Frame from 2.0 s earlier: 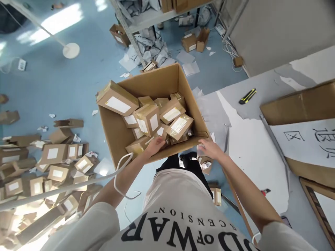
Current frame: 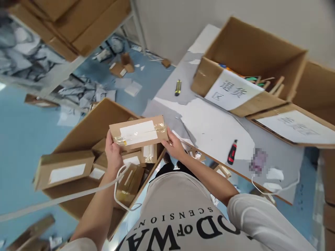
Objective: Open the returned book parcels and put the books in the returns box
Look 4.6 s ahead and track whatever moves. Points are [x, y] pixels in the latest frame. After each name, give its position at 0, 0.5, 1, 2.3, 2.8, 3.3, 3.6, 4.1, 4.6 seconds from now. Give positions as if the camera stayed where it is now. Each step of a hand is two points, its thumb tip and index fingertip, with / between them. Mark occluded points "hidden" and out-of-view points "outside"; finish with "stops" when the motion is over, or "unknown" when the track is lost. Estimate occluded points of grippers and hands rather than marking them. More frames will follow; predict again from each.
small taped cardboard parcel with white label: [139, 132] [219, 134] [217, 136] [217, 134] [217, 134] [217, 136] [215, 135] stops
right hand: [161, 141]/[166, 126] [237, 149]/[235, 142] [228, 151]/[234, 144] [229, 182]/[227, 180] [225, 152]/[228, 144] [235, 144]/[228, 144] [232, 142]/[225, 143] [231, 142]/[225, 143] [221, 155]/[223, 148]

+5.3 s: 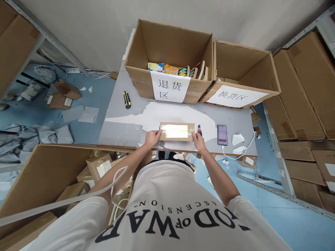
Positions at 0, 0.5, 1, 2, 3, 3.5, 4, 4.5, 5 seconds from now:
red and black utility knife: [200, 132] [200, 132] [200, 132] [200, 132] [200, 132] [200, 134] [189, 132] [174, 129] [174, 128]
left hand: [162, 130]/[161, 135] [163, 128]/[161, 133] [162, 139]/[162, 134] [159, 135]/[160, 135] [165, 133]/[162, 134] [164, 133]/[161, 131] [168, 145]/[173, 139] stops

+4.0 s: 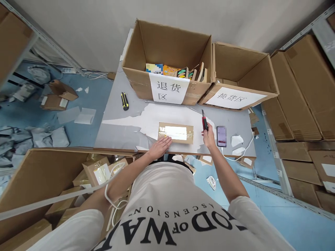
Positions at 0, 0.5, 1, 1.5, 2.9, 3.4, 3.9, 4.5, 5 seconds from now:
red and black utility knife: [189, 134] [174, 132] [173, 130] [188, 132] [201, 141] [203, 144] [202, 150] [197, 142] [189, 114]
left hand: [167, 148]/[173, 142] [166, 146]/[173, 141] [165, 146]/[172, 140] [165, 146]/[173, 140] [173, 142]/[171, 124] [173, 142]/[170, 124] [173, 143]/[171, 124] [162, 126]/[163, 123] [165, 148]/[165, 145]

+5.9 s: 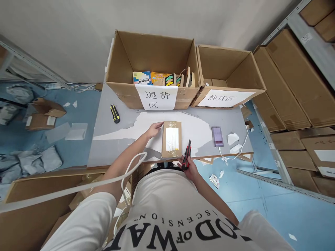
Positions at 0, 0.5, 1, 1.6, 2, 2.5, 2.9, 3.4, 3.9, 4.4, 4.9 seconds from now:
small taped cardboard parcel with white label: [172, 139] [171, 138] [167, 135] [169, 136] [169, 136] [168, 137] [168, 137] [167, 137] stops
red and black utility knife: [187, 155] [192, 144] [186, 128] [190, 142] [189, 142] [189, 142] [193, 154] [194, 140] [191, 139] [191, 154] [191, 154]
left hand: [162, 128]/[164, 122] [157, 134]/[157, 129] [152, 148]/[150, 142] [170, 147]/[165, 126] [170, 147]/[165, 126] [169, 146]/[164, 127] [169, 144]/[164, 126] [167, 144]/[167, 137] [165, 151]/[167, 143] [166, 153]/[166, 142] [165, 155]/[167, 142]
right hand: [188, 156]/[186, 155] [192, 143]/[191, 144] [187, 127]/[185, 127] [191, 147]/[192, 137] [192, 146]/[193, 137] [192, 146]/[193, 137] [196, 155]/[193, 147] [195, 147]/[196, 139] [191, 138]/[194, 130] [166, 138]/[163, 129] [167, 121]/[172, 121]

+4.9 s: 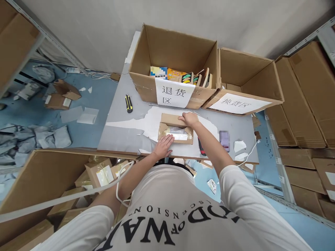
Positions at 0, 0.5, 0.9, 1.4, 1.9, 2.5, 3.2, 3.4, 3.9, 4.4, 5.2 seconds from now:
small taped cardboard parcel with white label: [176, 131] [177, 131] [177, 132] [177, 134] [178, 133] [177, 134] [177, 135] [177, 135] [177, 133] [179, 138] hidden
yellow and blue cartoon book: hidden hidden hidden hidden hidden [175, 133] [175, 133] [174, 133] [174, 131] [176, 137] [198, 129]
white foam wrapping sheet: [177, 130] [177, 130] [177, 130] [177, 130] [177, 130] [177, 130] [177, 130] [173, 133] [172, 127] [180, 139] [175, 150]
left hand: [171, 151]/[175, 138] [164, 144]/[165, 128] [161, 140]/[163, 126] [158, 137]/[163, 128] [171, 139]/[166, 138] [169, 145]/[160, 123] [168, 144]/[160, 124] [168, 145]/[160, 124] [168, 144]/[160, 123] [170, 137]/[168, 130] [158, 127]/[164, 120]
right hand: [178, 118]/[183, 119] [178, 141]/[176, 132] [182, 139]/[179, 138] [182, 146]/[178, 143] [185, 139]/[187, 139] [186, 143]/[194, 130] [176, 140]/[176, 133] [176, 140]/[174, 133] [183, 127]/[178, 126] [182, 144]/[181, 140] [210, 135]/[204, 125]

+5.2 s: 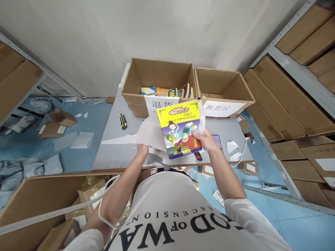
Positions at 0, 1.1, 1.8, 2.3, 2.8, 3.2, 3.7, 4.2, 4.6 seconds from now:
yellow and blue cartoon book: [181, 130] [170, 142] [192, 141] [177, 136] [174, 143] [175, 147] [170, 137] [174, 141] [175, 142]
white foam wrapping sheet: [151, 135] [142, 140] [120, 144] [118, 152] stops
left hand: [148, 134]/[155, 128] [137, 135]/[140, 137] [119, 146]/[116, 148] [147, 144]/[142, 138] [160, 154]/[162, 149] [156, 156]/[156, 152] [160, 159]/[161, 157] [162, 155]/[162, 156] [160, 154]/[155, 151]
right hand: [191, 133]/[188, 126] [180, 145]/[186, 127] [200, 147]/[217, 134] [185, 143]/[201, 129] [193, 126]/[191, 121] [194, 127]/[188, 124] [185, 121]/[182, 119] [177, 123]/[179, 120] [183, 123]/[179, 119]

